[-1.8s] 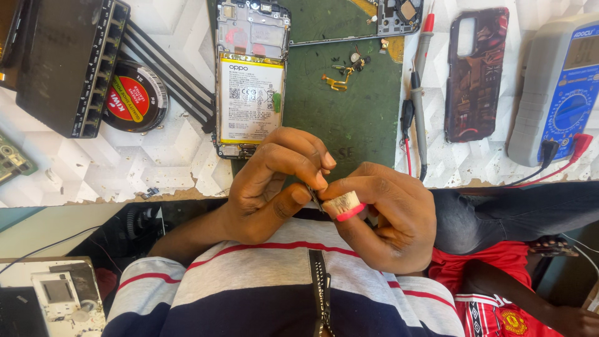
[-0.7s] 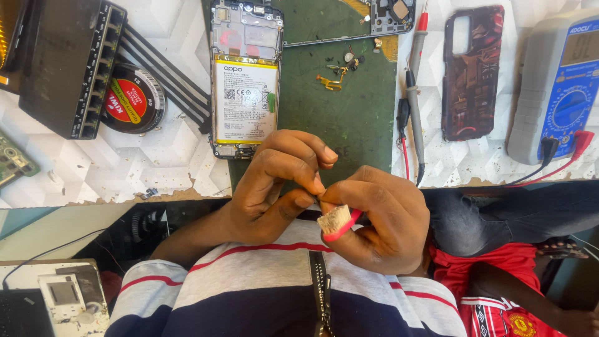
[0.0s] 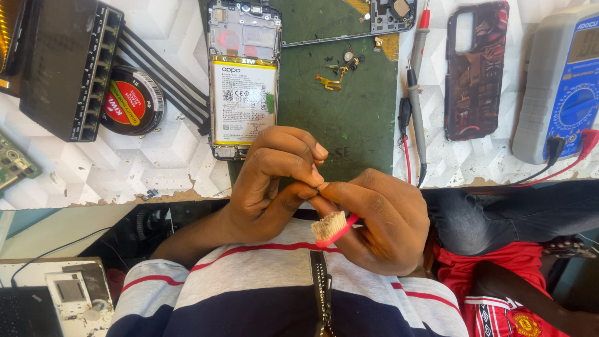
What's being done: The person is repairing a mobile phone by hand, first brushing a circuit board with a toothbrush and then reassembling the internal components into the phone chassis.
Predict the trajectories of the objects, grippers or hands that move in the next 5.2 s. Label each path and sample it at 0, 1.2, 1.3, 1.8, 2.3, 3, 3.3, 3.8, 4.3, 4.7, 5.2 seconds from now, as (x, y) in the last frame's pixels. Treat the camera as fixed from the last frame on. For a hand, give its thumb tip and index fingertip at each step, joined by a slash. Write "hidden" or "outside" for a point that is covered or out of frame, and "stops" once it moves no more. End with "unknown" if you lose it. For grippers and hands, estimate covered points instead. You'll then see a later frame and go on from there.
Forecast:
pink toothbrush: (339, 229) (362, 217) (356, 212) (347, 219) (344, 215) (346, 222) (347, 222) (340, 223) (351, 235) (361, 236) (350, 248)
small phone circuit board: (316, 190) (304, 200) (304, 200) (314, 196) (316, 195) (314, 198) (315, 197) (320, 198) (318, 206) (317, 213) (319, 207)
left hand: (314, 194)/(312, 175) (287, 200)/(292, 183) (288, 196)/(292, 181) (303, 200)/(303, 178) (307, 200)/(310, 176) (306, 203)/(301, 182) (309, 201)/(300, 182) (319, 203)/(309, 188) (319, 218)/(303, 201) (317, 223)/(303, 216) (324, 209)/(306, 205)
right hand: (313, 207)/(332, 186) (318, 214)/(330, 195) (325, 208)/(331, 193) (334, 212)/(331, 192) (326, 216)/(329, 193) (327, 216)/(333, 193) (333, 215)/(332, 191) (326, 215)/(334, 194) (323, 221)/(340, 201) (326, 228)/(337, 211) (325, 222)/(340, 206)

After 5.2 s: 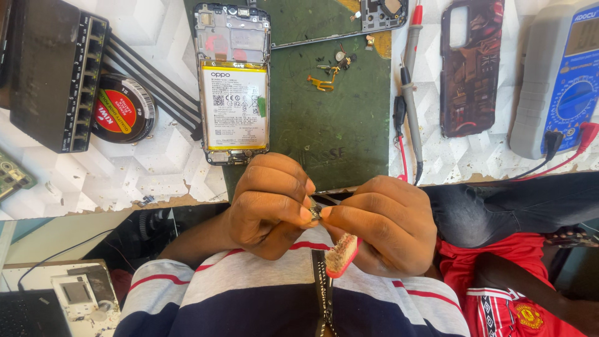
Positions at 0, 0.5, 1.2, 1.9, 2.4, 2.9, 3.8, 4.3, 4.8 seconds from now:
pink toothbrush: (345, 253) (345, 245) (380, 233) (439, 204) (447, 199) (406, 149) (372, 74) (400, 124) (380, 249)
small phone circuit board: (314, 212) (311, 204) (303, 200) (287, 188) (289, 191) (295, 187) (299, 188) (298, 183) (328, 223)
left hand: (319, 213)/(300, 210) (311, 211)/(294, 198) (297, 211)/(280, 193) (273, 195)/(266, 174) (273, 195)/(270, 176) (276, 190)/(276, 174) (287, 188)/(289, 172) (287, 185)/(288, 169) (321, 252)/(316, 258)
right hand: (320, 226)/(335, 210) (313, 218)/(330, 204) (334, 216)/(348, 198) (398, 185)/(408, 177) (407, 184)/(415, 176) (395, 141)/(399, 122) (371, 73)/(372, 54) (383, 121)/(377, 111) (340, 239)/(346, 220)

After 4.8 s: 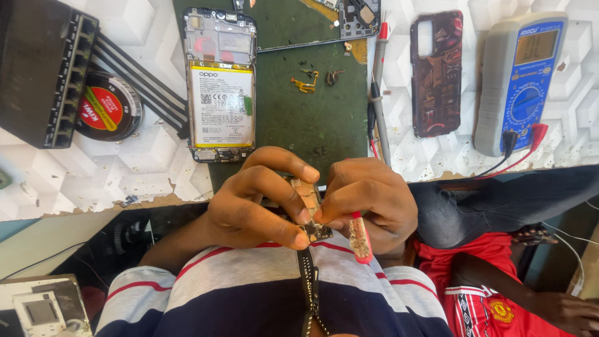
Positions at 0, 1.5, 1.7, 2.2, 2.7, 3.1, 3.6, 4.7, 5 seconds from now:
pink toothbrush: (359, 232) (353, 229) (353, 227) (356, 238) (351, 253) (349, 252) (357, 248) (369, 249) (370, 250)
small phone circuit board: (311, 212) (302, 213) (302, 211) (300, 206) (297, 199) (293, 203) (299, 201) (302, 210) (304, 208)
left hand: (306, 241)/(301, 244) (291, 243)/(283, 237) (292, 238)/(284, 234) (290, 227)/(283, 222) (287, 210)/(281, 204) (282, 211)/(275, 197) (290, 213)/(280, 210) (289, 228)/(281, 228) (293, 227)/(283, 228)
right hand: (323, 226)/(328, 207) (323, 239)/(319, 226) (323, 236)/(319, 225) (320, 234)/(315, 218) (306, 229)/(312, 213) (303, 223)/(306, 210) (315, 214)/(318, 206) (313, 239)/(318, 226) (311, 234)/(322, 226)

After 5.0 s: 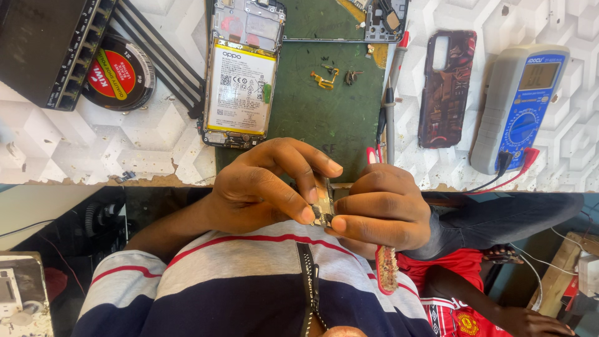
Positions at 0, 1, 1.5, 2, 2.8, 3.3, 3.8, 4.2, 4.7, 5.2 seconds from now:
pink toothbrush: (384, 248) (374, 244) (366, 249) (372, 252) (364, 267) (383, 234) (375, 210) (365, 202) (337, 179) (334, 175)
small phone circuit board: (322, 201) (321, 202) (320, 206) (320, 206) (328, 190) (318, 175) (319, 177) (313, 181) (312, 153) (310, 152)
left hand: (309, 219)/(303, 219) (308, 222)/(300, 224) (305, 225)/(301, 227) (308, 226)/(305, 228) (304, 235)/(328, 151) (307, 223)/(304, 141) (309, 222)/(308, 145) (311, 195)/(299, 128) (312, 176)/(304, 97) (304, 179)/(307, 103)
right hand: (322, 228)/(339, 221) (327, 226)/(344, 220) (320, 234)/(347, 224) (323, 233)/(338, 224) (336, 224)/(339, 228) (337, 220)/(363, 204) (340, 206)/(331, 184) (330, 194)/(329, 174) (315, 184)/(301, 167) (321, 185)/(305, 184)

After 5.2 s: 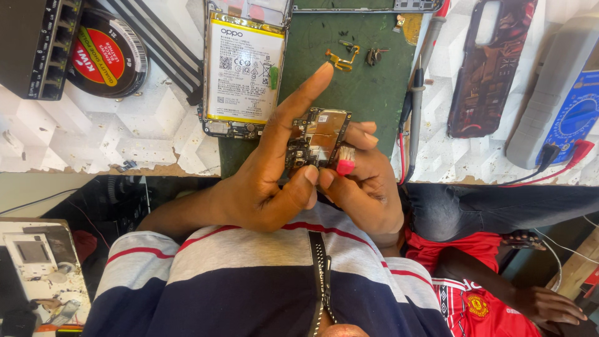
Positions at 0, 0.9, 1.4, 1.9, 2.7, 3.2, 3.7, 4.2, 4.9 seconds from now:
pink toothbrush: (345, 165) (340, 170) (339, 169) (342, 173) (337, 173) (348, 165) (446, 158) (475, 164) (428, 149)
small phone circuit board: (318, 139) (320, 147) (320, 147) (322, 150) (324, 144) (301, 133) (341, 145) (313, 129) (313, 129)
Oppo phone chassis with battery: (245, 56) (245, 56) (245, 56) (245, 56) (245, 56) (245, 56) (245, 56) (245, 56) (176, 85)
left hand: (310, 172)/(316, 80) (318, 175)/(333, 99) (314, 170)/(329, 98) (317, 171)/(329, 92) (308, 164)/(343, 109) (281, 157)/(327, 94) (345, 156)/(368, 127) (327, 124)/(328, 83) (206, 89)/(118, 44)
right hand: (330, 176)/(312, 174) (318, 176)/(305, 179) (318, 175)/(305, 177) (323, 181)/(309, 184) (330, 180)/(316, 189) (321, 173)/(305, 161) (441, 166)/(449, 150) (452, 168)/(471, 142) (421, 154)/(431, 124)

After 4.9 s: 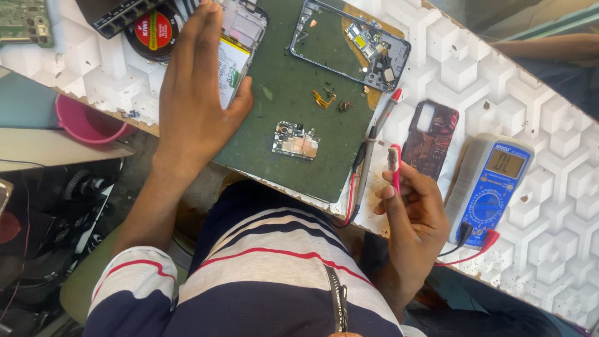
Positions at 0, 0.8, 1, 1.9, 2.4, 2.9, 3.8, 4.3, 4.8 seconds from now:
pink toothbrush: (396, 173) (354, 113) (397, 104) (376, 45) stops
small phone circuit board: (296, 141) (296, 141) (296, 141) (296, 141) (309, 143) (342, 108) (284, 66) (285, 69) (285, 73)
Oppo phone chassis with battery: (234, 56) (274, 58) (299, 70) (267, 104) (247, 71) (260, 76) (259, 70) (263, 77) (259, 77)
left hand: (245, 80)/(213, 16) (286, 116)/(265, 21) (303, 131)/(292, 36) (254, 99)/(281, 84) (241, 84)/(260, 61) (256, 99)/(271, 50) (263, 109)/(243, 31) (261, 113)/(253, 37) (261, 110)/(254, 35)
right hand: (390, 187)/(402, 166) (359, 144)/(366, 116) (357, 149)/(378, 118) (329, 136)/(337, 109) (303, 150)/(324, 120) (353, 115)/(371, 90) (304, 62)/(306, 45) (305, 63)/(303, 45) (302, 68)/(299, 49)

